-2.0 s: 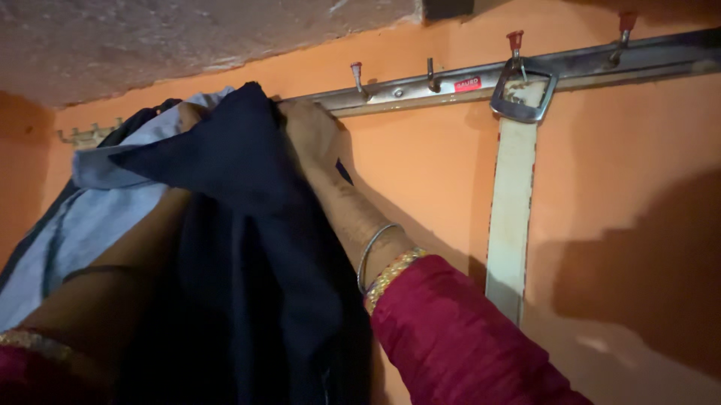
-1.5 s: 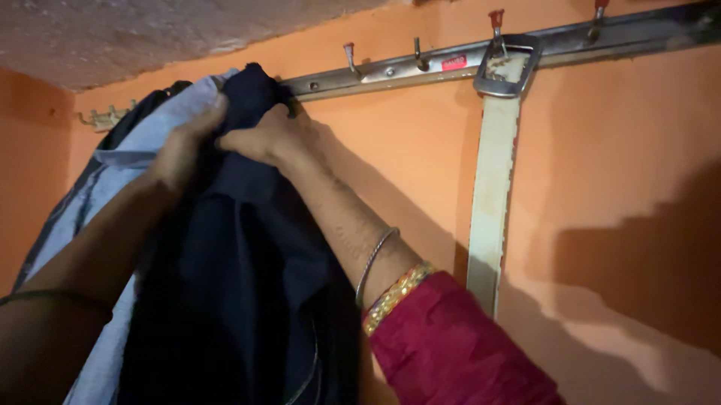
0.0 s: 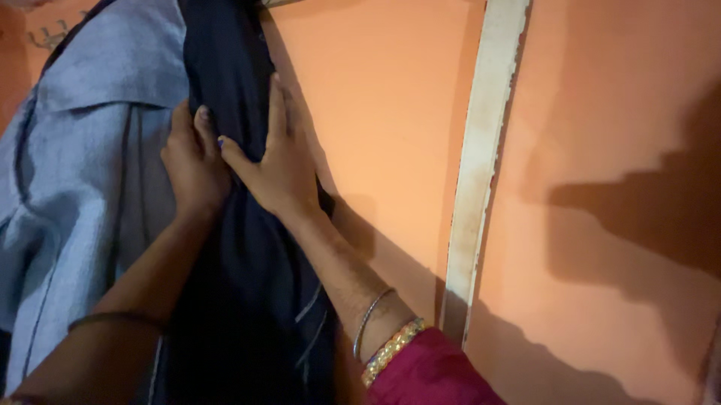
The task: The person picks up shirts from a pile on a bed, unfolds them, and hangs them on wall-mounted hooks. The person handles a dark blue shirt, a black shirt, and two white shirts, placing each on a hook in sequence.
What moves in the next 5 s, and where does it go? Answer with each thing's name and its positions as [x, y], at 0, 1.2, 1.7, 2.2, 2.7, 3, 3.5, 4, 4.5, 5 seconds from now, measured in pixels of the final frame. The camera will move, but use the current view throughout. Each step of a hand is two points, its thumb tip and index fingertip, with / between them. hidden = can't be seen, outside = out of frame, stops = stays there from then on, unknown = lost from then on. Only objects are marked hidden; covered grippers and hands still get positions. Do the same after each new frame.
dark navy blue garment: [250, 242] [256, 355] [265, 370] [263, 366] [264, 362] [258, 351] [257, 366] [249, 367] stops
left hand: [200, 109]/[200, 98] [221, 243]/[194, 221] [230, 283]/[196, 266] [221, 325]/[184, 300] [215, 363]/[185, 314] [187, 386]/[181, 353] outside/[165, 394] outside unknown
right hand: [223, 144]/[282, 77] [254, 304]/[281, 247] [268, 334]/[278, 279] [258, 380]/[251, 318] [271, 383]/[255, 338] [265, 402]/[243, 360] outside outside unknown

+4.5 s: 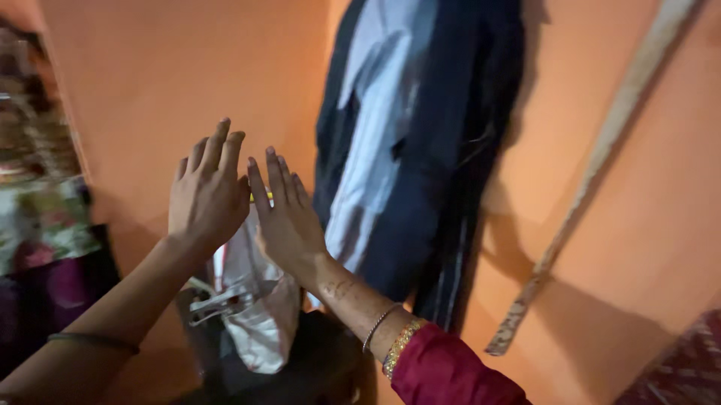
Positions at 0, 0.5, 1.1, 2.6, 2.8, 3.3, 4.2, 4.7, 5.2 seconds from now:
left hand: [243, 183]/[237, 135] [42, 218]/outside outside unknown
right hand: [263, 213]/[258, 162] [99, 269]/[74, 187] outside unknown

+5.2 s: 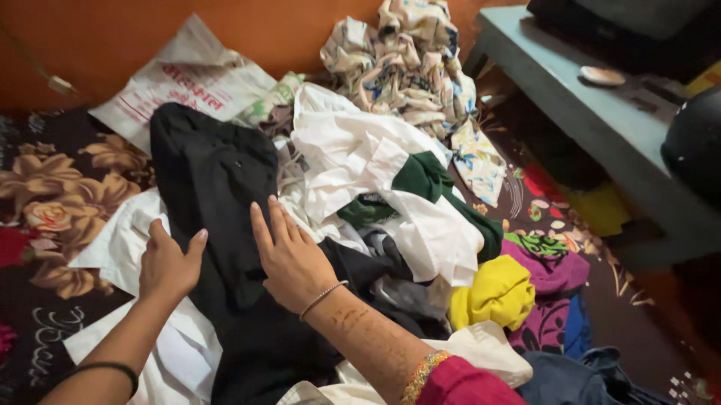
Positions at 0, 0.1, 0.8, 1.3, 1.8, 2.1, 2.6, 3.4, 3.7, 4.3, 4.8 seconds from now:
black garment: [231, 247] [231, 247] [253, 236] [310, 276] [320, 314] [314, 314] [368, 326] [336, 378] [331, 397] outside outside
left hand: [205, 235]/[155, 222] [222, 242]/[171, 236] [261, 233]/[272, 222] [388, 281]/[404, 278] [299, 266]/[262, 230] [282, 300]/[238, 278] [355, 293]/[376, 267] [326, 235]/[338, 261] [313, 298]/[316, 302] [288, 334]/[322, 321] outside/[364, 392]
right hand: [267, 280]/[257, 205] [271, 279]/[259, 208] [297, 284]/[318, 201] [380, 304]/[387, 243] outside/[373, 356] [382, 360]/[380, 306] [412, 263]/[394, 275] outside/[337, 320] outside [406, 404]/[394, 327] outside

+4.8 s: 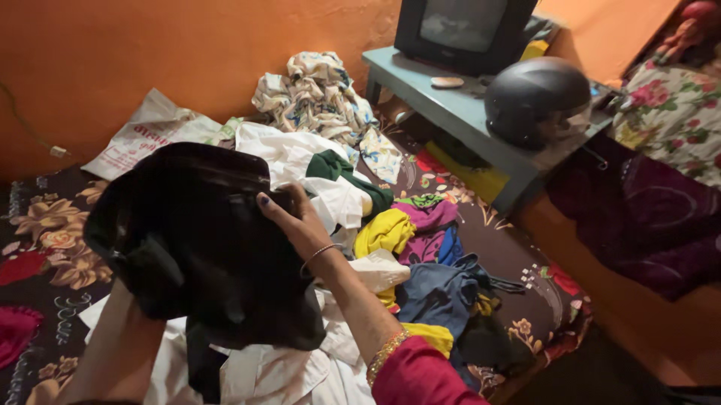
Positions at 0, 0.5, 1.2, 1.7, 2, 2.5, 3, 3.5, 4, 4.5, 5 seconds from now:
black garment: [208, 247] [256, 251] [251, 277] [215, 282] [189, 281] [194, 268] [188, 350] [214, 362] [247, 334] [346, 343] outside
left hand: [178, 173]/[203, 172] [152, 169]/[163, 176] [211, 195]/[228, 204] [191, 117]/[215, 133] [82, 116]/[145, 126] [100, 172]/[130, 166] [153, 173]/[171, 180] [243, 203]/[248, 240] [207, 195]/[237, 200] [347, 249]/[351, 235] outside/[692, 260]
right hand: [266, 200]/[271, 199] [280, 165]/[302, 169] [267, 122]/[296, 123] [219, 166]/[207, 163] [123, 157]/[135, 118] [160, 55]/[189, 30] [192, 290]/[229, 251] [240, 267]/[262, 253] [271, 208]/[278, 196] [418, 172]/[411, 143] outside

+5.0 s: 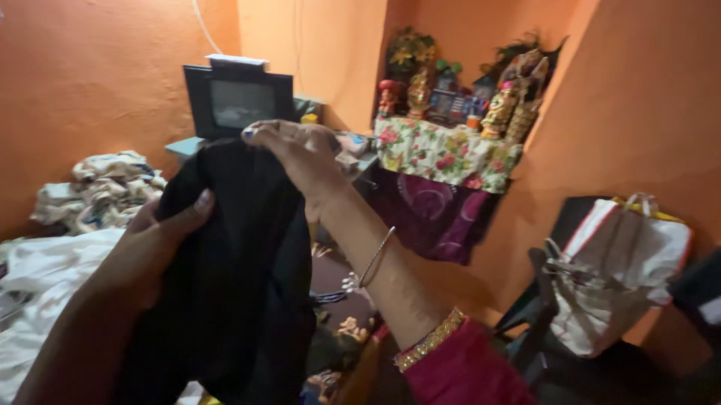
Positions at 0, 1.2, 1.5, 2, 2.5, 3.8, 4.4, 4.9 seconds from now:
black garment: [231, 281] [572, 223] [611, 232] [652, 236] [713, 254] outside outside outside
left hand: [208, 198]/[224, 203] [575, 122]/[577, 120] [588, 103]/[604, 115] [703, 79]/[720, 88] outside outside outside outside
right hand: [255, 133]/[249, 135] [638, 89]/[626, 88] [668, 102]/[663, 102] outside outside outside outside outside

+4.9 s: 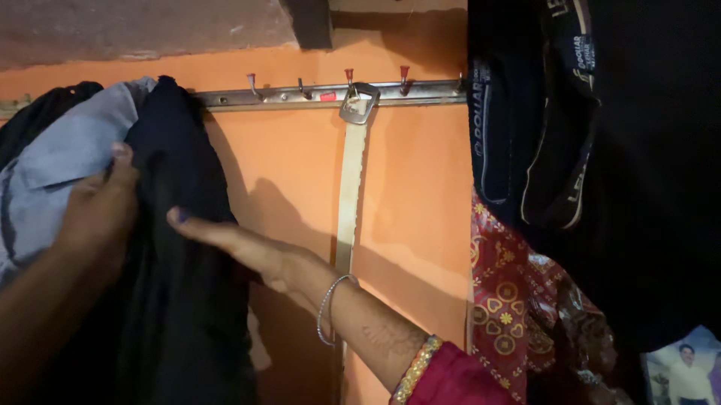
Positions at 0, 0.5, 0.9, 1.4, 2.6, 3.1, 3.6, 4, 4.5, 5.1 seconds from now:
black garment: [169, 304] [204, 266] [239, 231] [239, 224] [240, 227] [212, 225] [234, 220] [241, 206] [233, 217] [235, 240]
left hand: [123, 153]/[138, 196] [155, 145]/[154, 166] [186, 121]/[179, 105] [193, 86]/[199, 83] [208, 83]/[207, 77] [202, 79]/[200, 74] [208, 75]/[209, 69] [209, 36]/[207, 26] [215, 77]/[213, 76] [219, 116]/[216, 102]
right hand: [190, 210]/[191, 222] [230, 140]/[230, 151] [234, 121]/[255, 116] [260, 114]/[237, 95] [253, 113]/[246, 91] [238, 105]/[238, 98] [261, 113]/[248, 87] [272, 61]/[262, 38] [264, 89]/[261, 66] [228, 138]/[279, 86]

